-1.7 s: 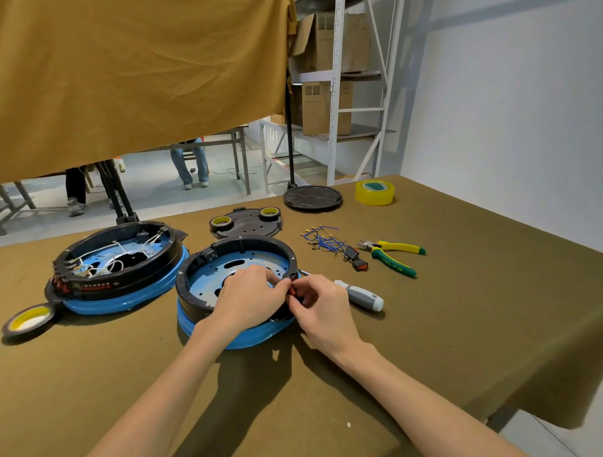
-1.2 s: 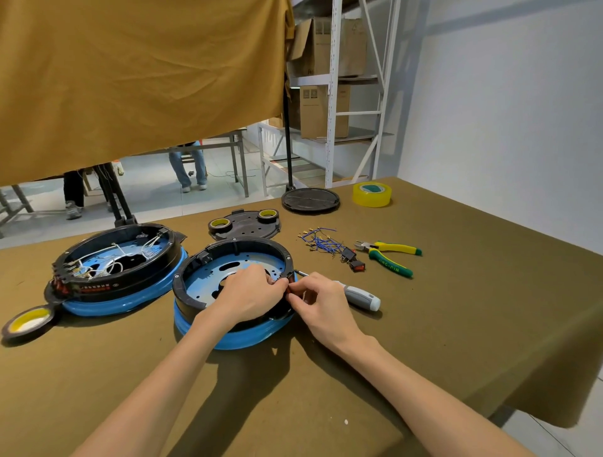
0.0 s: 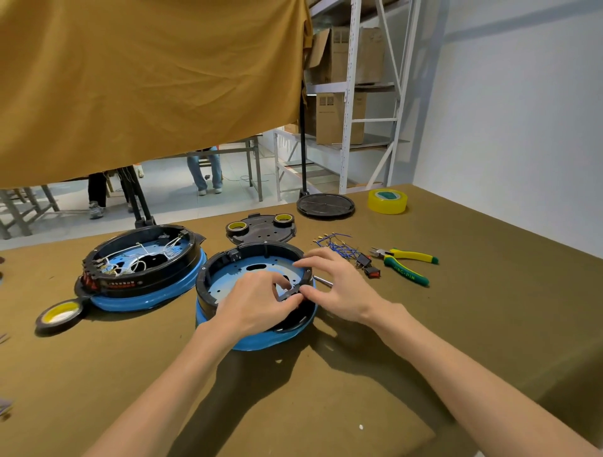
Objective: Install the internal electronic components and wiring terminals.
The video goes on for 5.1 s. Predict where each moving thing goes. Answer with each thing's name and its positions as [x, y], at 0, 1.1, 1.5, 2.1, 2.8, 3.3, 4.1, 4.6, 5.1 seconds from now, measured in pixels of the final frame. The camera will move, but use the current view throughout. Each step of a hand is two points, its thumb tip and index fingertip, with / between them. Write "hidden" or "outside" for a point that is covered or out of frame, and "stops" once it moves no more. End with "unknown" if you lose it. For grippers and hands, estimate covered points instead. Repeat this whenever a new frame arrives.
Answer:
round black and blue appliance housing: [255, 295] [263, 295] [265, 297] [266, 299] [267, 300] [268, 295] [263, 289] stops
red and black rocker switch: [372, 272] [372, 272] [372, 272] [372, 272] [372, 272] [375, 268] [315, 294] [304, 291] [301, 298]
left hand: [303, 287]/[292, 281] [292, 311]/[287, 296] [290, 311]/[276, 319] [278, 301]/[273, 319] [293, 296]/[290, 310] [308, 300]/[283, 312] [303, 297]/[310, 281] [296, 301]/[295, 292] [296, 309]/[292, 298]
right hand: [301, 285]/[295, 270] [293, 304]/[301, 293] [283, 313]/[305, 297] [276, 318]/[309, 302] [290, 311]/[303, 295] [368, 269]/[381, 275] [309, 301]/[312, 273] [305, 301]/[310, 274] [302, 307]/[303, 284]

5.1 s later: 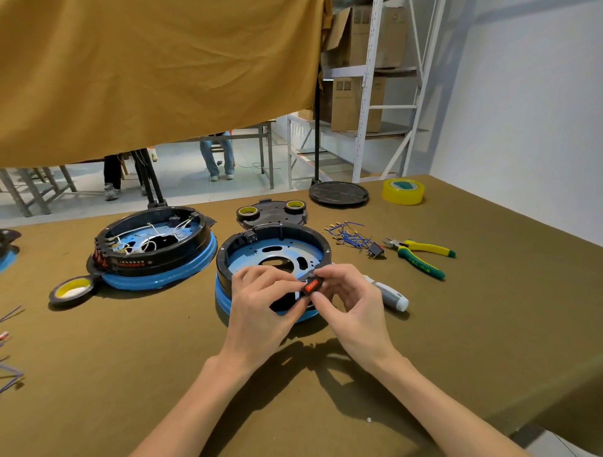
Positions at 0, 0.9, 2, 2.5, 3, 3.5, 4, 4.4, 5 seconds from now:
red and black rocker switch: [312, 285] [310, 289] [322, 290] [326, 291] [323, 282] stops
grey-handled screwdriver: [384, 294] [384, 294] [384, 294] [384, 294] [376, 286] [376, 261] [363, 267] [370, 268] [371, 266]
left hand: [306, 297]/[302, 285] [306, 298]/[296, 274] [316, 275]/[306, 280] [316, 273]/[306, 286] [312, 269]/[301, 282] [312, 266]/[293, 286] [312, 267]/[298, 284] [312, 266]/[301, 281] [311, 265]/[300, 279]
right hand: [312, 295]/[315, 271] [316, 293]/[316, 280] [311, 297]/[323, 276] [310, 292]/[323, 274] [363, 282]/[373, 279] [372, 231]/[356, 244] [350, 247]/[357, 265] [354, 254]/[358, 265] [356, 250]/[356, 261]

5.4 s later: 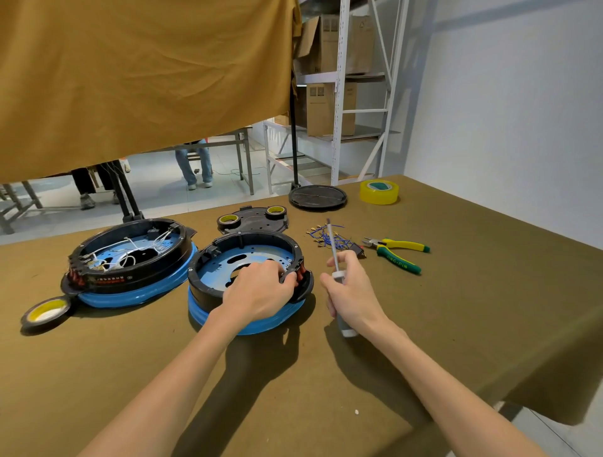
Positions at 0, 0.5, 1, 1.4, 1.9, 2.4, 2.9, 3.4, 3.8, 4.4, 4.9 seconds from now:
red and black rocker switch: [356, 250] [356, 250] [356, 250] [356, 250] [356, 250] [356, 250] [356, 248] [356, 247] [356, 246] [312, 274] [299, 289]
grey-handled screwdriver: [341, 290] [346, 316] [351, 318] [363, 296] stops
left hand: [293, 269]/[283, 284] [294, 271]/[285, 269] [296, 273]/[284, 268] [294, 278]/[287, 268] [285, 301]/[277, 283] [286, 301]/[283, 278] [295, 291]/[282, 286] [294, 288]/[284, 281] [298, 284]/[284, 281] [286, 283]/[274, 275] [282, 300]/[275, 283]
right hand: [320, 270]/[327, 262] [328, 303]/[327, 315] [328, 299]/[327, 311] [346, 267]/[353, 270] [286, 290]/[281, 274] [283, 289]/[283, 277] [292, 291]/[298, 277] [330, 247]/[336, 238] [350, 248]/[356, 245] [305, 277]/[307, 266] [291, 291]/[292, 283]

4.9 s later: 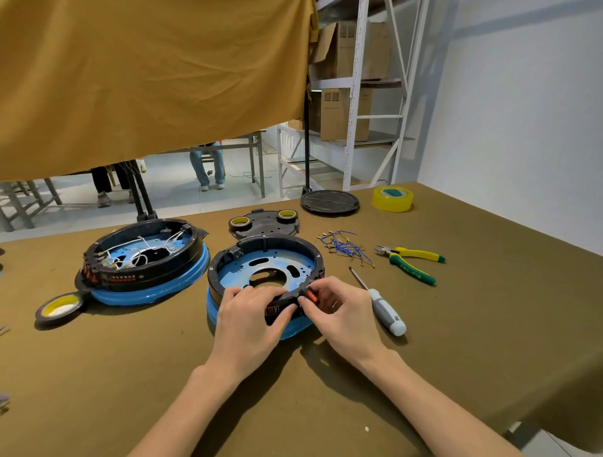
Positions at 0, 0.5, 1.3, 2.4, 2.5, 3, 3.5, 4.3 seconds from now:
left hand: [292, 306]/[285, 288] [293, 306]/[286, 289] [293, 307]/[286, 289] [296, 301]/[288, 289] [298, 294]/[292, 289] [297, 289]/[280, 308] [294, 291]/[284, 302] [305, 286]/[281, 305]
right hand: [302, 298]/[303, 289] [302, 298]/[304, 290] [311, 298]/[313, 289] [301, 302]/[306, 297] [298, 303]/[303, 298] [300, 309]/[302, 297] stops

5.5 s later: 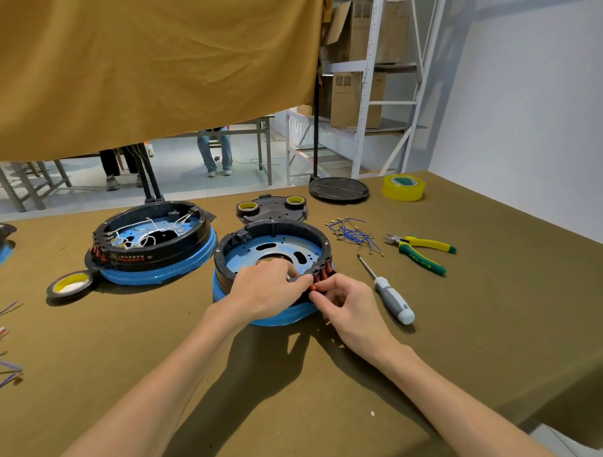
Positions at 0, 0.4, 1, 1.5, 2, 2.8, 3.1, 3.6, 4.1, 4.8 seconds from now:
round black and blue appliance housing: [273, 272] [273, 272] [273, 273] [273, 277] [277, 278] [286, 288] [292, 289] [305, 302] [302, 302] [296, 300]
red and black rocker switch: [313, 287] [319, 290] [315, 292] [302, 301] stops
left hand: [311, 269]/[299, 279] [309, 269]/[287, 287] [308, 273]/[289, 282] [300, 283]/[292, 270] [300, 295]/[291, 278] [319, 303]/[304, 288] [298, 258]/[291, 251] [251, 254]/[249, 259] [247, 256]/[254, 248] [367, 278]/[343, 270]
right hand: [311, 293]/[311, 288] [311, 293]/[311, 287] [309, 297]/[307, 286] [313, 272]/[312, 251] [302, 288]/[320, 281] [316, 295]/[329, 291] [331, 257]/[336, 236] [338, 243]/[330, 238] [330, 235]/[327, 250] [370, 259]/[351, 250]

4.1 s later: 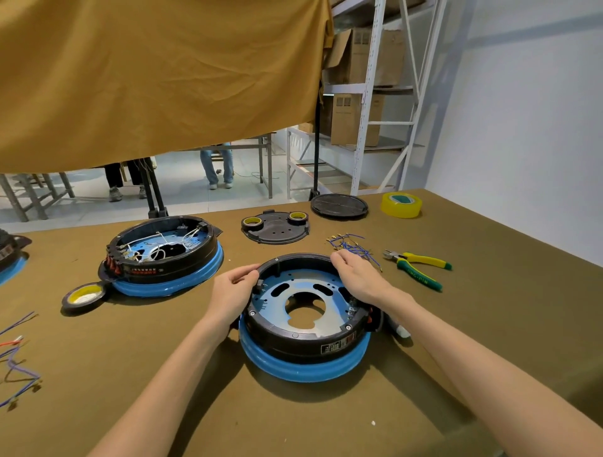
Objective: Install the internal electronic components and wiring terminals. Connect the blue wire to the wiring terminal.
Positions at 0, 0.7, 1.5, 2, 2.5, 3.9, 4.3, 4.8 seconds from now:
round black and blue appliance housing: [305, 315] [300, 313] [286, 300] [288, 299] [288, 298] stops
blue wires with brass terminals: [352, 247] [352, 247] [352, 247] [352, 247] [352, 247] [340, 222] [320, 244] [310, 241]
left hand: [254, 270]/[260, 262] [368, 293]/[345, 284] [345, 290]/[334, 271] [348, 294]/[328, 289] [344, 295]/[321, 289] [321, 262]/[311, 287] [302, 237]/[297, 236] [276, 239]/[284, 239]
right hand: [333, 251]/[329, 265] [370, 275]/[352, 266] [355, 280]/[325, 276] [366, 295]/[329, 281] [358, 289]/[329, 287] [340, 225]/[340, 229] [336, 253]/[334, 252] [336, 267]/[333, 242]

